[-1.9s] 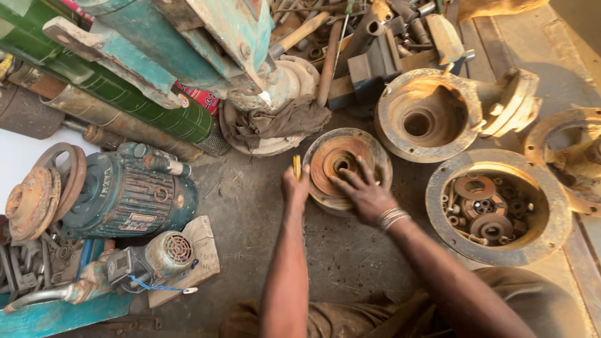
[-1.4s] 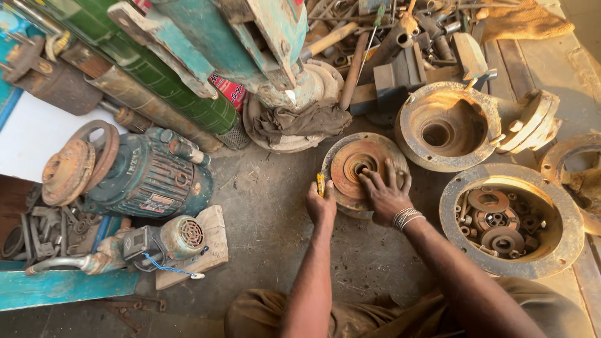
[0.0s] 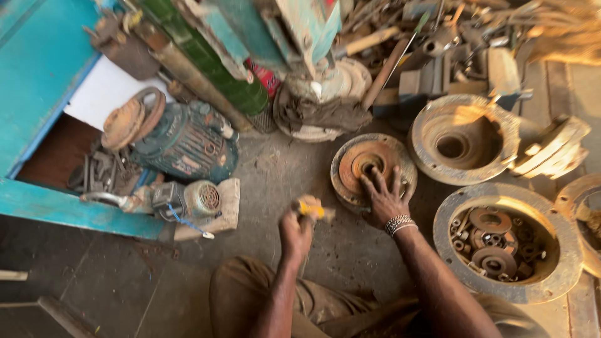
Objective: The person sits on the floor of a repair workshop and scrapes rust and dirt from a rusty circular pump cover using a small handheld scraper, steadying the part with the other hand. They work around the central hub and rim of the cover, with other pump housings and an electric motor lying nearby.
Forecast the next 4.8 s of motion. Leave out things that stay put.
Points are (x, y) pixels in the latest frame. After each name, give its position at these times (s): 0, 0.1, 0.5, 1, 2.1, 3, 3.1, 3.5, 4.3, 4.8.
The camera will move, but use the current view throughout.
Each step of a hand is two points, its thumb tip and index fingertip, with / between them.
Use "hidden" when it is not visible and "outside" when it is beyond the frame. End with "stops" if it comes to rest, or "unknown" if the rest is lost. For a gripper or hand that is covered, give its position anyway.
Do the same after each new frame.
small yellow-handled scraper: (313, 210) (304, 193) (320, 174) (312, 171) (321, 165) (327, 165) (320, 162) (326, 163) (326, 161) (324, 158)
left hand: (316, 212)/(313, 203) (306, 195)/(302, 185) (322, 168)/(321, 167) (314, 167)/(316, 166) (323, 164)/(324, 161) (330, 167)/(328, 159) (327, 159)/(323, 156) (331, 163)/(329, 158) stops
right hand: (361, 217)/(363, 177) (363, 216)/(364, 177) (369, 217)/(367, 177) (372, 219)/(370, 179) stops

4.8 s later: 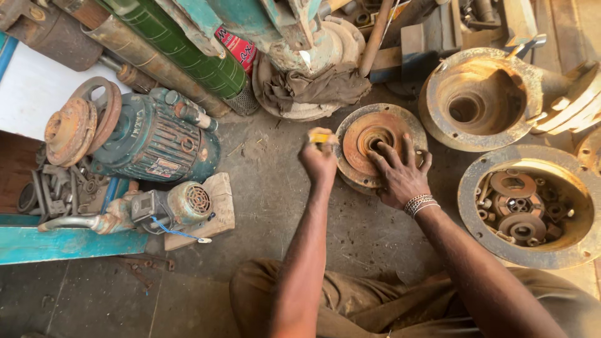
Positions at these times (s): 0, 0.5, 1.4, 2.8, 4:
small yellow-handled scraper: (322, 138) (324, 137) (330, 138) (316, 137) (318, 151)

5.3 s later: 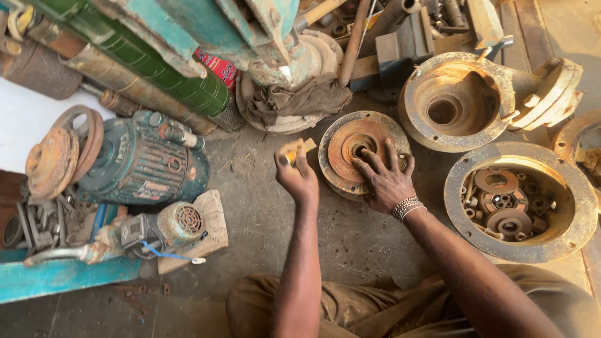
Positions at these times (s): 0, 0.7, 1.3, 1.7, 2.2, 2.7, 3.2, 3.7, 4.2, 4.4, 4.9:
small yellow-handled scraper: (296, 153) (307, 152) (295, 149) (308, 162) (312, 162) (312, 166) (306, 171) (307, 177) (304, 188) (299, 178) (306, 166)
left hand: (299, 148)/(295, 146) (310, 146)/(308, 145) (298, 149)/(294, 146) (320, 157)/(317, 157) (320, 160)/(318, 158) (321, 160)/(318, 159) (311, 168)/(310, 163) (311, 167)/(311, 162) (310, 179)/(309, 177) (305, 178)/(299, 177) (315, 161)/(307, 161)

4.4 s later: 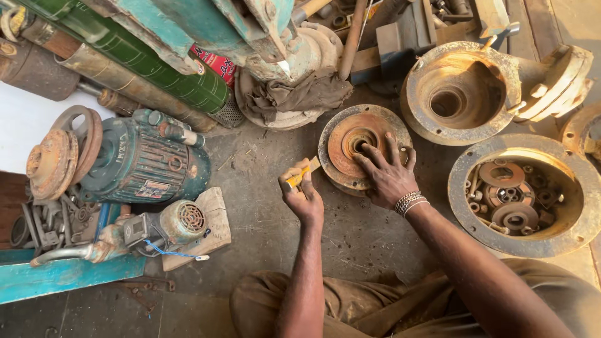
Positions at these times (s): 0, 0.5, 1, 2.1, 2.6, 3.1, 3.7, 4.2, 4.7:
small yellow-handled scraper: (300, 175) (307, 162) (293, 163) (311, 159) (316, 155) (308, 156) (310, 159) (315, 157) (311, 154)
left hand: (306, 174)/(300, 173) (317, 156)/(308, 157) (299, 154)/(295, 154) (318, 155)/(313, 151) (322, 153)/(310, 140) (319, 152)/(311, 148) (315, 158)/(311, 154) (319, 154)/(319, 149) (314, 147)/(316, 145)

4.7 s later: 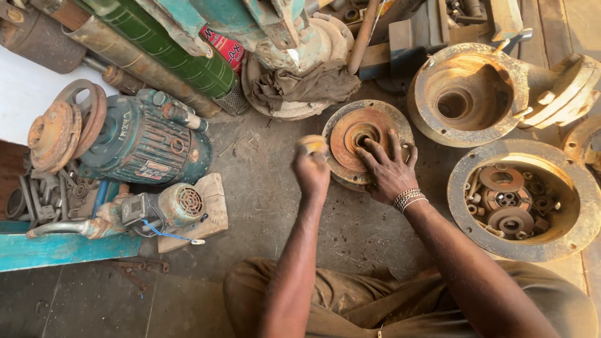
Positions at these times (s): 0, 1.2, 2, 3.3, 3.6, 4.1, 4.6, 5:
small yellow-handled scraper: (314, 146) (299, 145) (306, 151) (320, 151) (319, 153) (320, 159) (319, 160) (312, 154)
left hand: (317, 140)/(320, 137) (303, 147)/(301, 142) (314, 148)/(310, 145) (326, 156)/(324, 148) (327, 154)/(325, 149) (326, 159)/(325, 148) (325, 157)/(325, 150) (315, 159)/(318, 148)

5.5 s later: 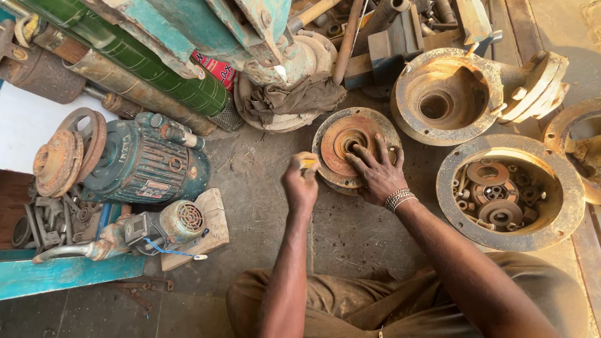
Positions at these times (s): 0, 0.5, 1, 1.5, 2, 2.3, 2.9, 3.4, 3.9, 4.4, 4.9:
small yellow-handled scraper: (308, 163) (313, 167) (309, 167) (304, 169) (299, 170) (296, 168) (307, 165) (296, 170) (301, 161) (310, 156) (317, 161)
left hand: (311, 159)/(316, 157) (318, 168)/(317, 162) (313, 164)/(315, 171) (310, 164)/(307, 159) (301, 169)/(299, 159) (304, 161)/(301, 156) (313, 162)/(309, 156) (299, 163)/(296, 158) (307, 164)/(305, 153) (317, 159)/(314, 151) (319, 164)/(322, 155)

